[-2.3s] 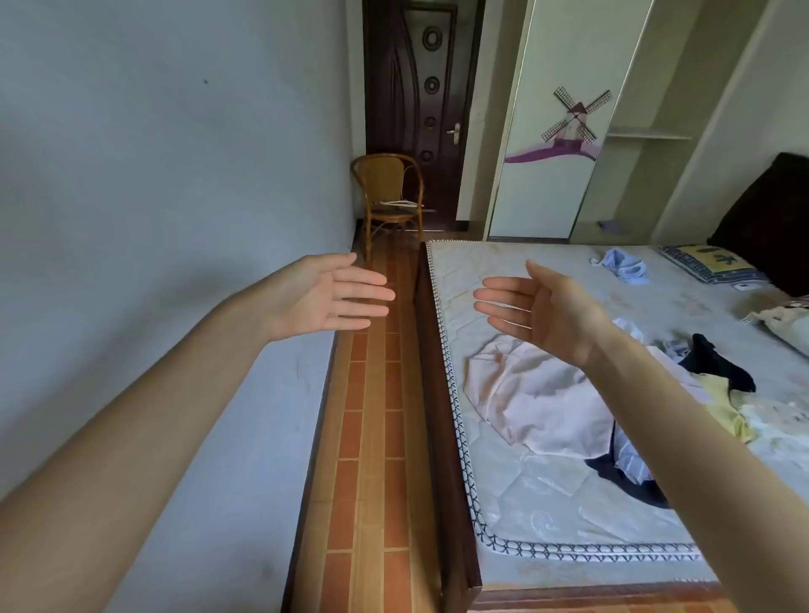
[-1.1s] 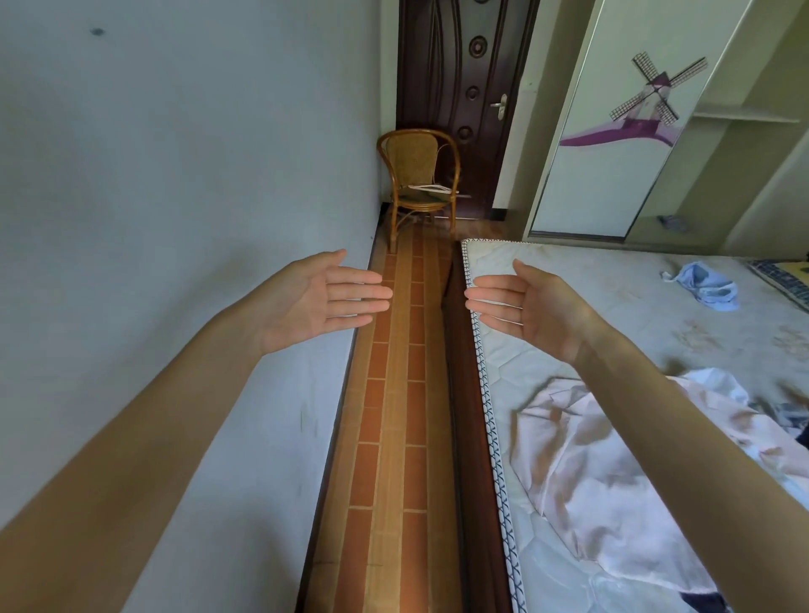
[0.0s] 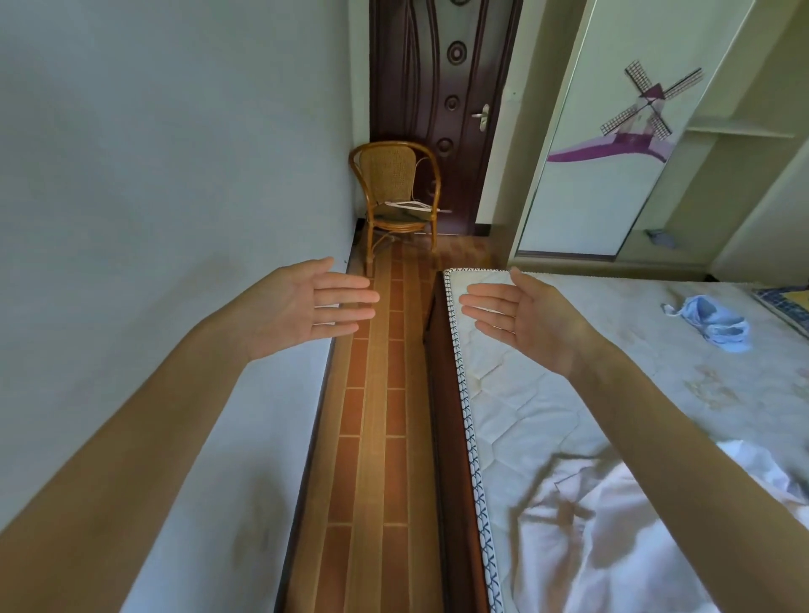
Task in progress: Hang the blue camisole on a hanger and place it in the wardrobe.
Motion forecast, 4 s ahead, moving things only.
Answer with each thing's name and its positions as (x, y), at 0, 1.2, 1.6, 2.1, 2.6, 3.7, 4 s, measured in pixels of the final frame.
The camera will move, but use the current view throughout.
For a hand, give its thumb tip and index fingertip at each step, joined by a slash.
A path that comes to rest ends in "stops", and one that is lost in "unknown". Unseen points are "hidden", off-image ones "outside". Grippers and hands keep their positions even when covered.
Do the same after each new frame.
left hand: (338, 264)/(368, 285) (364, 169)/(380, 184) (369, 154)/(384, 168) (387, 141)/(400, 154) (392, 135)/(405, 146) (366, 111)/(377, 120) (380, 108)/(389, 118)
right hand: (506, 271)/(466, 290) (459, 176)/(436, 187) (455, 167)/(434, 178) (468, 144)/(449, 153) (466, 142)/(449, 150) (430, 114)/(417, 123) (435, 114)/(423, 121)

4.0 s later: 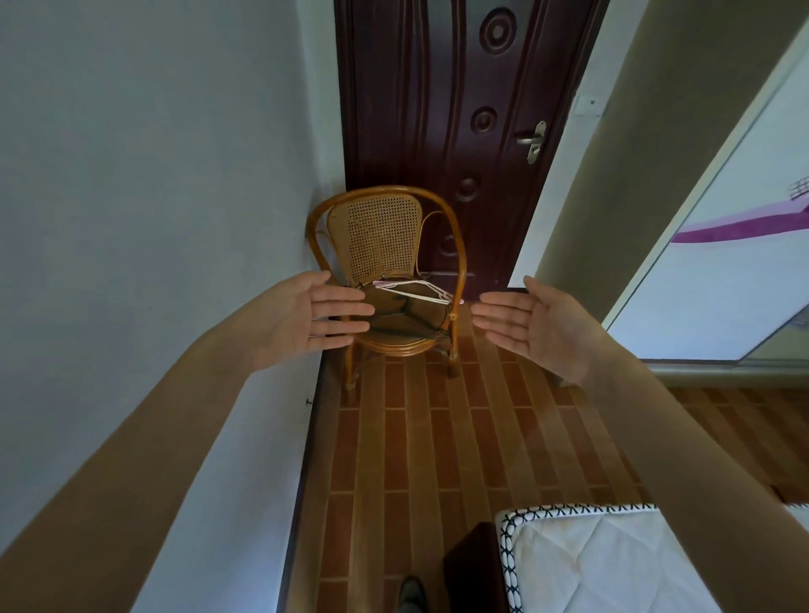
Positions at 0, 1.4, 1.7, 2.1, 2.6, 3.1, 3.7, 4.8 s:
left hand: (333, 276)/(366, 299) (557, 178)/(566, 199) (628, 198)/(632, 220) (755, 207)/(758, 231) outside outside outside outside
right hand: (521, 282)/(480, 300) (649, 229)/(613, 236) (717, 260)/(675, 263) outside/(802, 273) outside outside outside outside

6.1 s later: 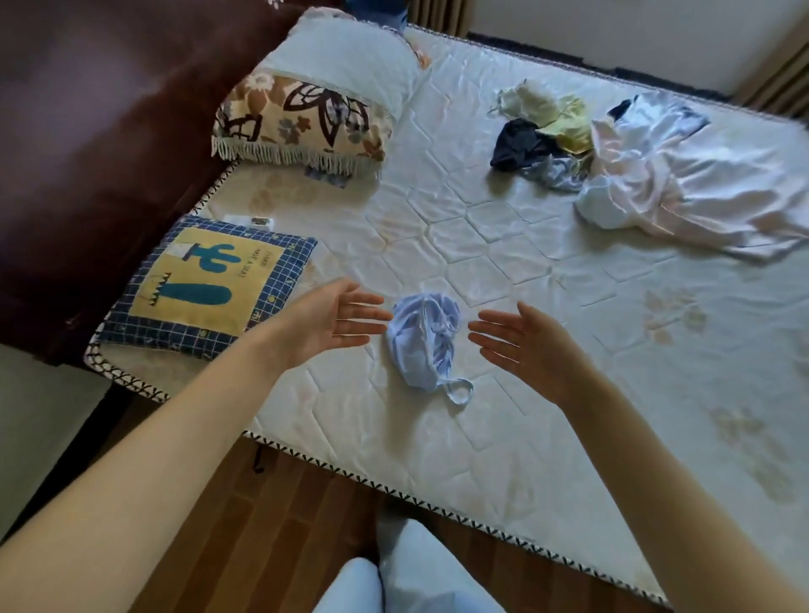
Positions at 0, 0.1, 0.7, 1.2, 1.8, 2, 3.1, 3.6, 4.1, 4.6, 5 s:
light blue camisole: (423, 339) (423, 339) (423, 339) (419, 335) (416, 338) (422, 336) (545, 273) (723, 389) outside outside outside
left hand: (358, 282)/(385, 305) (380, 286)/(403, 306) (442, 317)/(442, 326) (442, 340)/(454, 323) (443, 331)/(446, 327) (452, 316)/(448, 319) (579, 116)/(581, 125) outside outside unknown
right hand: (513, 307)/(478, 320) (518, 308)/(484, 320) (490, 333)/(468, 339) (465, 353)/(460, 362) (438, 366)/(439, 367) (451, 354)/(453, 352) (767, 219)/(742, 226) outside unknown

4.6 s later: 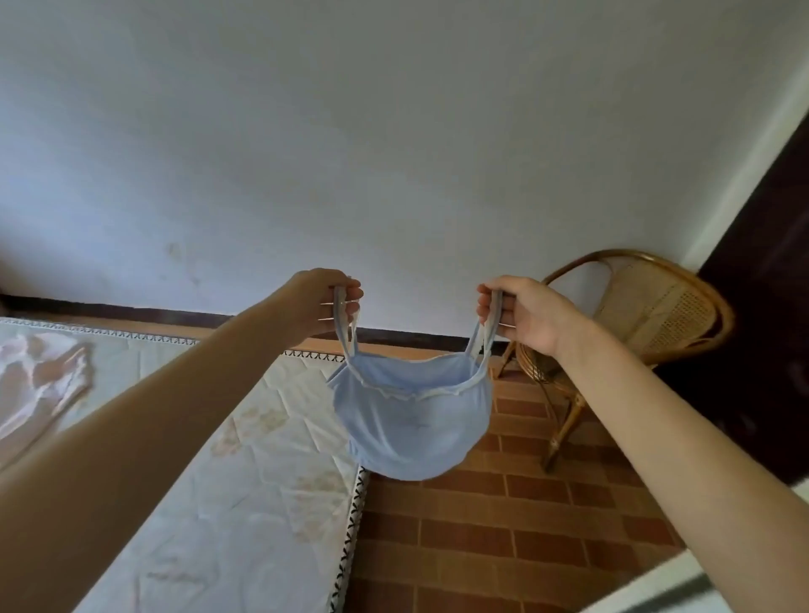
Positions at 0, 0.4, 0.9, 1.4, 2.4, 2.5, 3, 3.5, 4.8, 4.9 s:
light blue camisole: (412, 415) (442, 345) (475, 290) (533, 271) (517, 244) (513, 248) (511, 298) (515, 333) stops
left hand: (347, 283)/(357, 289) (408, 243)/(417, 248) (460, 223)/(466, 227) (513, 214)/(519, 218) (512, 216)/(515, 217) (510, 227)/(513, 228) (511, 281)/(512, 280) (516, 313)/(516, 318) (515, 333)/(515, 335) (516, 332)/(517, 333)
right hand: (482, 286)/(477, 291) (511, 250)/(504, 254) (538, 237)/(531, 238) (588, 225)/(583, 227) (558, 233)/(554, 231) (551, 242)/(547, 241) (532, 307)/(528, 308) (540, 349)/(537, 354) (557, 364)/(554, 369) (559, 363)/(554, 365)

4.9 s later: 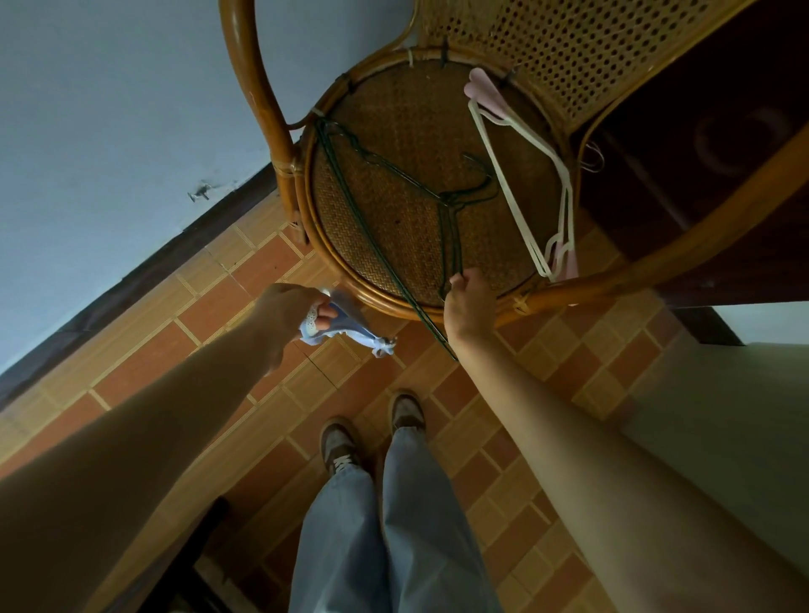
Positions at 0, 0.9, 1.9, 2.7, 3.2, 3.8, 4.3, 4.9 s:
light blue camisole: (346, 324) outside hidden hidden hidden hidden hidden hidden
dark green wire hanger: (413, 225) outside hidden hidden hidden hidden hidden hidden
left hand: (323, 301)/(330, 308) outside unknown
right hand: (462, 274)/(451, 282) (657, 32)/(570, 42) unknown

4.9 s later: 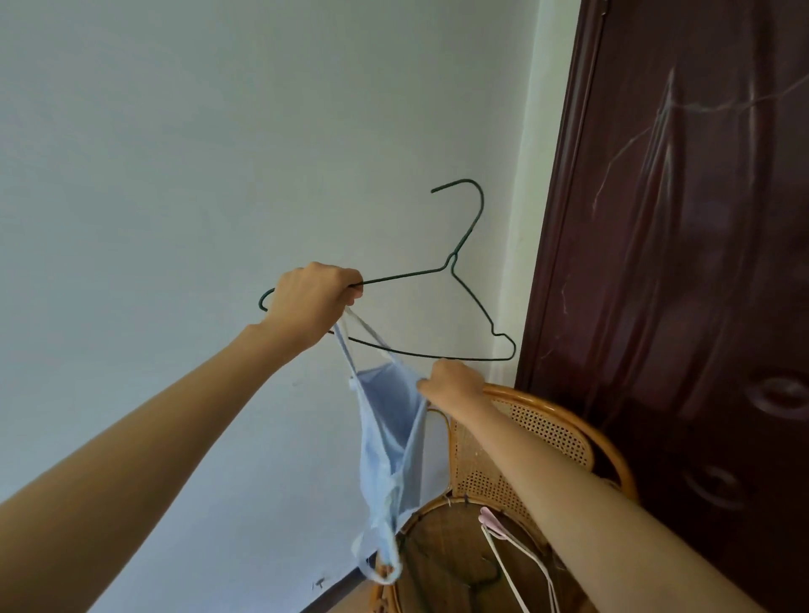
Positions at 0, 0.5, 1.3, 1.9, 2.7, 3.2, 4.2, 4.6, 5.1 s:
light blue camisole: (391, 449) (427, 421) (408, 444) (430, 448) (380, 435) (418, 444) (565, 454) outside hidden
dark green wire hanger: (423, 307) (385, 298) (378, 298) (399, 313) (401, 310) (431, 299) (621, 343) outside hidden
left hand: (338, 282)/(352, 288) (300, 289)/(309, 293) (300, 304)/(311, 312) (315, 318)/(328, 322) (320, 311)/(332, 317) (348, 297)/(357, 305) (538, 309)/(533, 315) (672, 410)/(675, 411) unknown
right hand: (423, 379)/(435, 387) (529, 351)/(534, 353) (511, 301)/(502, 309) (497, 303)/(490, 301) (498, 306)/(504, 292) (500, 292)/(503, 304) (744, 365)/(752, 381) outside unknown

